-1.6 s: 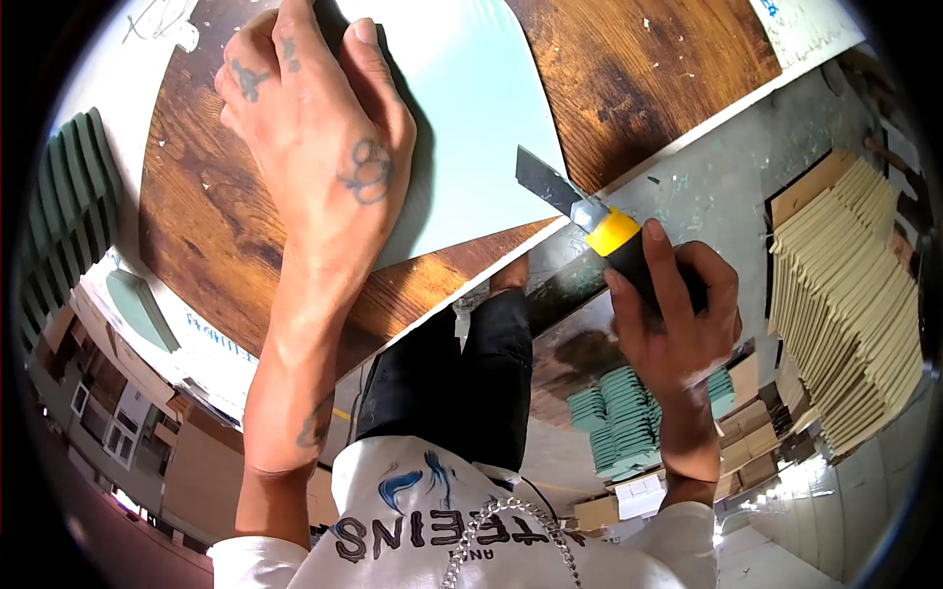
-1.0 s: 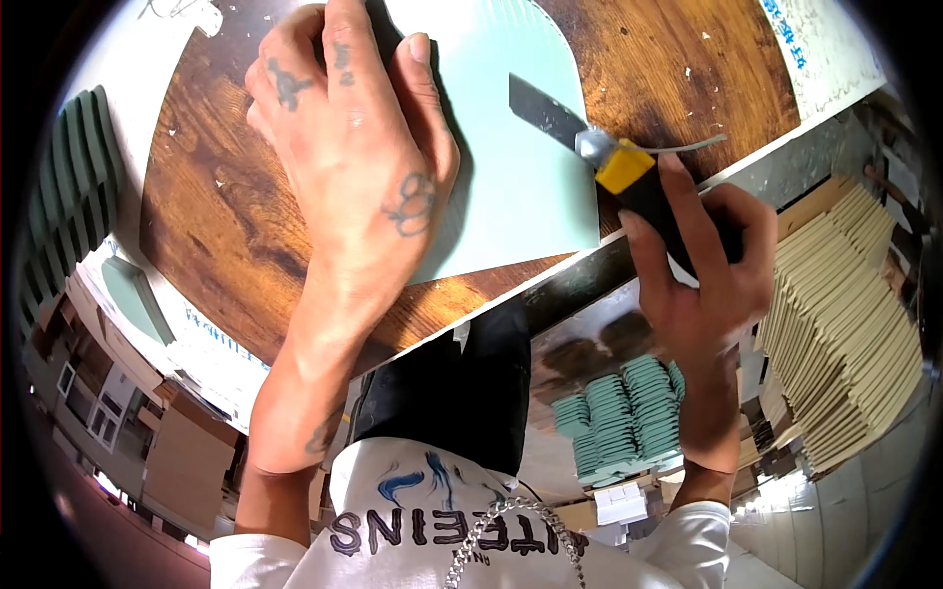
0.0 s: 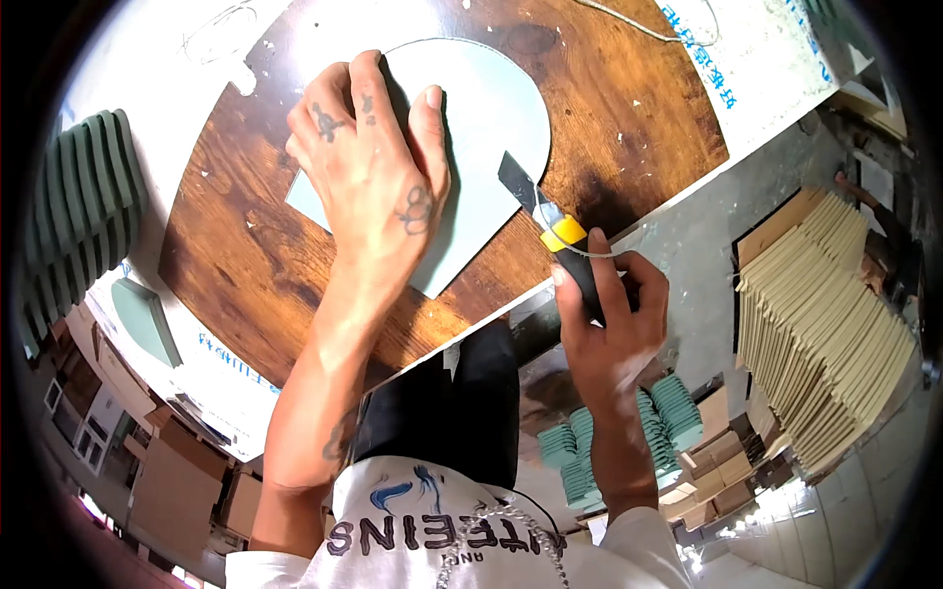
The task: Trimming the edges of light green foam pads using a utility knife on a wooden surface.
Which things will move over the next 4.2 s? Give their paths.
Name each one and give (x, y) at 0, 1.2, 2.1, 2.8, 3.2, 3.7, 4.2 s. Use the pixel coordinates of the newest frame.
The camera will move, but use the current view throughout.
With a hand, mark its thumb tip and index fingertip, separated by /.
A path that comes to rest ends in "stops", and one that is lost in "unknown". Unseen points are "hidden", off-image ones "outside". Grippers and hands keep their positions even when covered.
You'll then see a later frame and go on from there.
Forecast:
light green foam pad: (435, 162) (421, 126) (432, 94) (444, 71) (411, 70) (421, 74) (578, 199)
yellow and black utility knife: (564, 236) (599, 121) (580, 52) (618, 76) outside outside (684, 287)
left hand: (427, 100)/(380, 61) (463, 57)/(449, 6) (403, 43)/(366, 21) (387, 34)/(354, 10) (386, 23)/(347, 17) (393, 28)/(365, 5) (583, 284)/(577, 171)
right hand: (557, 276)/(589, 238) (613, 164)/(623, 102) (606, 97)/(600, 24) (637, 114)/(629, 47) (560, 17)/outside outside (638, 288)/(645, 266)

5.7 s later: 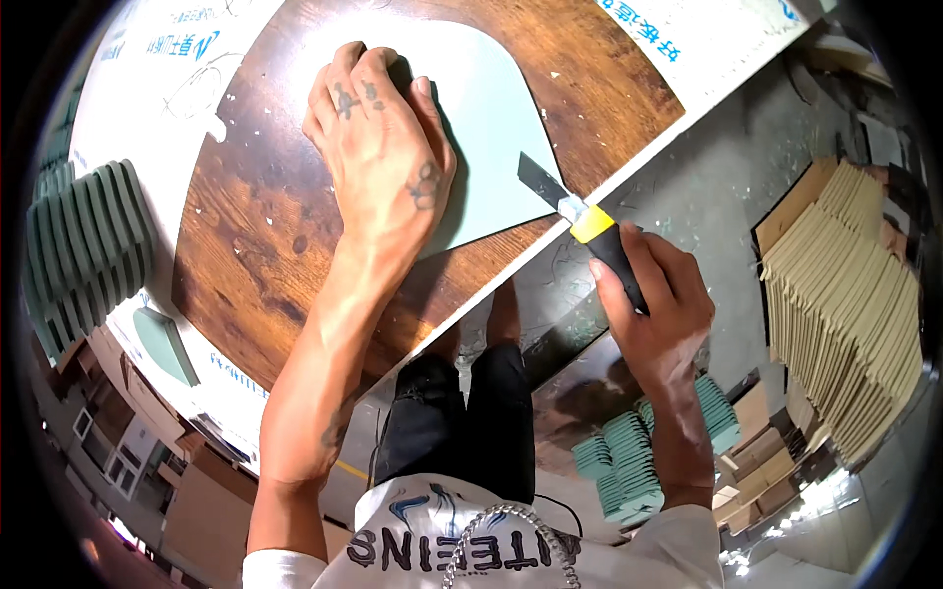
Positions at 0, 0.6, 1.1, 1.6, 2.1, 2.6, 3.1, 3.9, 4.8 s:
light green foam pad: (460, 140) (457, 135) (427, 122) (438, 120) (486, 133) (522, 191) (518, 194) (534, 189) (534, 184)
yellow and black utility knife: (592, 225) (548, 53) (594, 133) (622, 73) (697, 279) (630, 203) (659, 180) (614, 275) (642, 229)
left hand: (424, 81)/(385, 56) (437, 88)/(408, 74) (418, 50)/(374, 41) (425, 58)/(403, 25) (567, 176)/(503, 34) (531, 133)/(553, 85) (513, 131)/(567, 85) (582, 174)/(546, 75) (581, 224)/(570, 84)
right hand: (599, 267)/(616, 237) (576, 84)/(580, 34) (607, 178)/(619, 117) (633, 111)/(648, 58) (721, 298)/(660, 268) (554, 222)/(604, 203) (599, 185)/(608, 194) (620, 296)/(642, 243) (649, 263)/(666, 208)

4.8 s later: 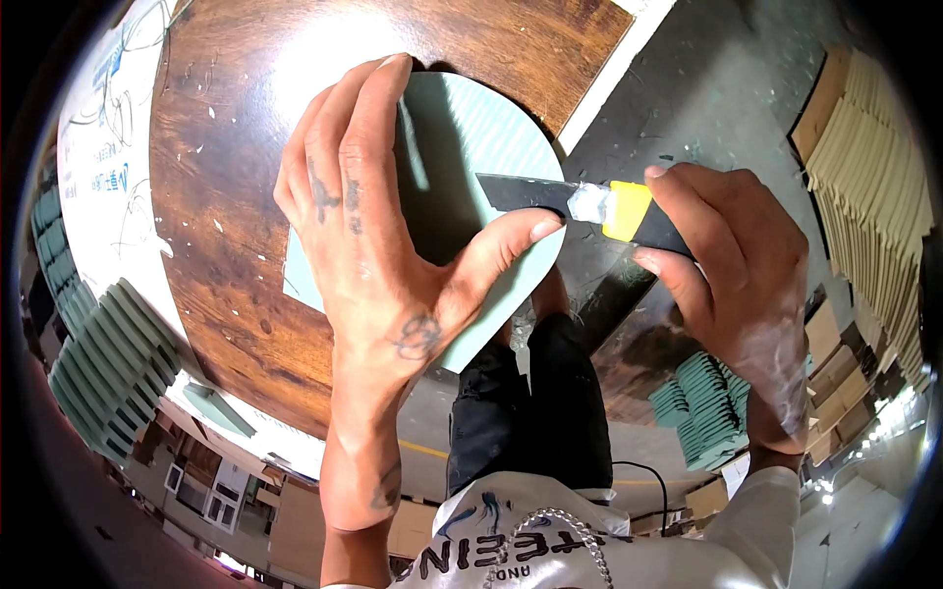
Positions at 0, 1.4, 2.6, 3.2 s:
yellow and black utility knife: (626, 211) (611, 150) (665, 162) (612, 216)
left hand: (538, 227)/(417, 62) (524, 185)/(390, 47) (443, 268)/(305, 229) (411, 190)/(335, 116)
right hand: (650, 250)/(651, 177) (643, 196)/(609, 95) (562, 229)/(598, 168) (519, 257)/(553, 223)

